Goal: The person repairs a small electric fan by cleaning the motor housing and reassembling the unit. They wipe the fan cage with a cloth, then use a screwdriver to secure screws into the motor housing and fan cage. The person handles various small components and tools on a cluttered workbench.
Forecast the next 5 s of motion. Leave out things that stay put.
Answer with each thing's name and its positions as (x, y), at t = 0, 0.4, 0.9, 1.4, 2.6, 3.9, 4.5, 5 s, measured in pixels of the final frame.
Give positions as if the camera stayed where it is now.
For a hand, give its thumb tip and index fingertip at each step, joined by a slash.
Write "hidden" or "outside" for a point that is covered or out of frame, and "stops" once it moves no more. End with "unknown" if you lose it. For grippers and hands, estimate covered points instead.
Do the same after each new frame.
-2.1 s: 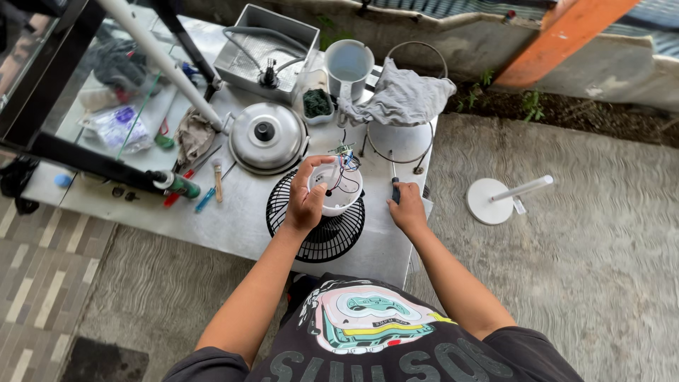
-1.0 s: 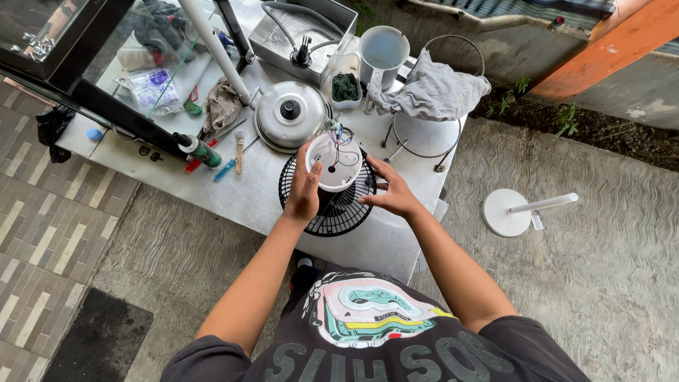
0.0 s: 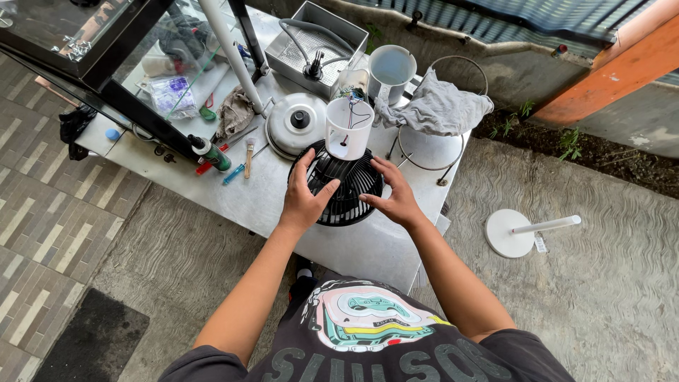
black fan cage with white motor housing: (339, 168) (346, 171) (355, 163) (366, 181) stops
left hand: (334, 183)/(311, 153) (335, 195)/(319, 167) (330, 202)/(321, 176) (248, 199)/(249, 194) (90, 127)/(86, 123) (58, 85)/(70, 75) (62, 92)/(73, 80) (62, 95)/(72, 84)
right hand: (362, 199)/(372, 161) (362, 198)/(372, 162) (359, 193)/(370, 163) (285, 184)/(284, 177) (167, 115)/(165, 109) (96, 97)/(88, 83) (92, 104)/(86, 89) (88, 100)/(87, 89)

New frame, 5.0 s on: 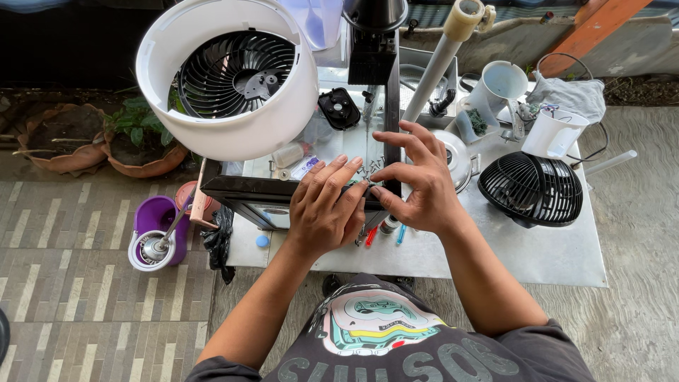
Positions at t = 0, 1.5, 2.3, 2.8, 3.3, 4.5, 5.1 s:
small metal screw: (368, 181) (364, 184) (457, 224) (599, 252) (663, 235) hidden hidden
left hand: (357, 197)/(363, 182) (348, 200)/(354, 188) (454, 237)/(460, 225) (594, 258)/(610, 253) (653, 232)/(645, 229) (644, 170)/(634, 167) (616, 160)/(611, 158)
right hand: (377, 192)/(376, 181) (373, 189)/(373, 184) (450, 226)/(457, 218) (589, 258)/(581, 254) (640, 232)/(631, 225) (556, 175)/(544, 167) (552, 173)/(550, 169)

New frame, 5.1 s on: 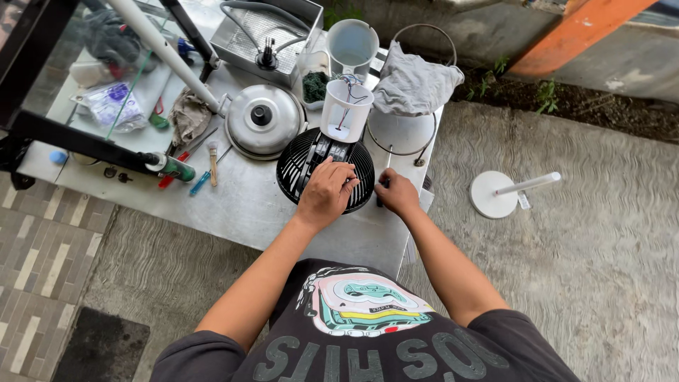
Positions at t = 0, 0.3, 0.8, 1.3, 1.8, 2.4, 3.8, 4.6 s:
screwdriver with dark handle: (385, 174) (384, 182) (337, 186) (305, 195) (316, 189) (309, 192) (337, 167) (392, 142)
small metal screw: hidden (333, 173) (290, 174) (258, 173) (267, 176) (264, 182) (274, 174) (358, 106)
left hand: (357, 180)/(351, 177) (331, 175)/(326, 174) (287, 179)/(288, 175) (253, 173)/(258, 169) (257, 175)/(264, 172) (255, 179)/(261, 177) (281, 177)/(285, 168) (324, 132)/(314, 99)
right hand: (379, 185)/(384, 180) (391, 193)/(388, 190) (352, 201)/(351, 188) (336, 209)/(317, 192) (345, 205)/(320, 186) (342, 205)/(312, 196) (350, 165)/(345, 154) (405, 148)/(401, 144)

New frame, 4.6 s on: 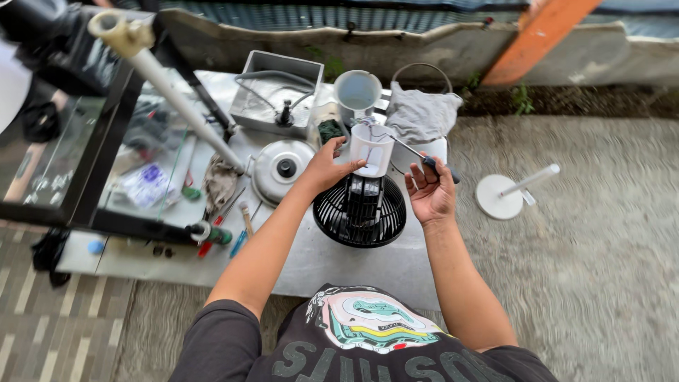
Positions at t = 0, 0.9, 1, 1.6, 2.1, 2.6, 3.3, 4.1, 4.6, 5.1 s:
black fan cage with white motor housing: (363, 193) (359, 217) (357, 218) (356, 221) (357, 227) (360, 229) (360, 228) (356, 234) (360, 232) (362, 233)
screwdriver with dark handle: (426, 160) (432, 177) (430, 179) (420, 176) (429, 186) (402, 201) (384, 198) (366, 197) (377, 191) (383, 186)
small metal screw: (388, 135) (375, 178) (371, 183) (367, 195) hidden hidden hidden hidden hidden hidden
left hand: (364, 163)/(344, 136) (360, 220)/(356, 169) (366, 227)/(356, 172) (381, 229)/(340, 190) (379, 233)/(345, 195) (383, 239)/(356, 195) (384, 239)/(359, 194) (383, 237)/(342, 193) (389, 238)/(357, 192) (388, 240)/(361, 193)
right hand: (441, 163)/(435, 160) (443, 173)/(444, 167) (441, 173)/(441, 168) (432, 170)/(427, 163) (419, 190)/(423, 178) (385, 208)/(389, 197) (369, 212)/(373, 169) (372, 202)/(356, 180) (371, 201)/(361, 174) (375, 197)/(364, 169)

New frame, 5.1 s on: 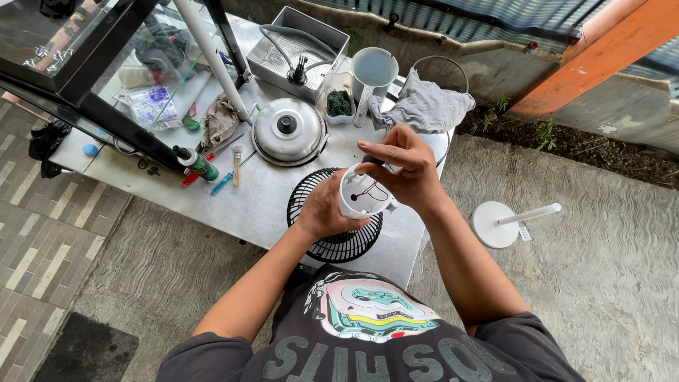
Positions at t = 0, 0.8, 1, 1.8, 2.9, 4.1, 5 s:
screwdriver with dark handle: (371, 162) (386, 168) (391, 174) (397, 196) (400, 202) (400, 206) (403, 208)
left hand: (366, 223)/(353, 170) (375, 224)/(363, 170) (378, 227)/(372, 175) (369, 217)/(377, 174) (378, 224)/(384, 181) stops
right hand: (362, 172)/(357, 140) (378, 173)/(382, 149) (386, 187)/(379, 160) (409, 194)/(401, 189) (409, 199)/(411, 195) (412, 209)/(415, 209) (411, 199)/(415, 196)

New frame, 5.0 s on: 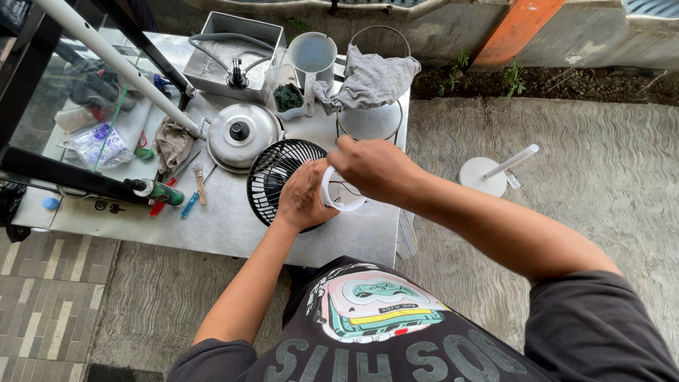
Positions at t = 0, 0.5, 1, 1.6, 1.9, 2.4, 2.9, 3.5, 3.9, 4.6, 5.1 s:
right hand: (353, 170)/(355, 166) (359, 182)/(361, 182) (350, 183)/(358, 180) (358, 181)/(358, 181) (361, 184)/(356, 177) (357, 186)/(356, 183) (357, 180)/(362, 177) (356, 175)/(354, 168) (354, 179)/(362, 179) (357, 181)/(360, 183) (353, 182)/(356, 179)

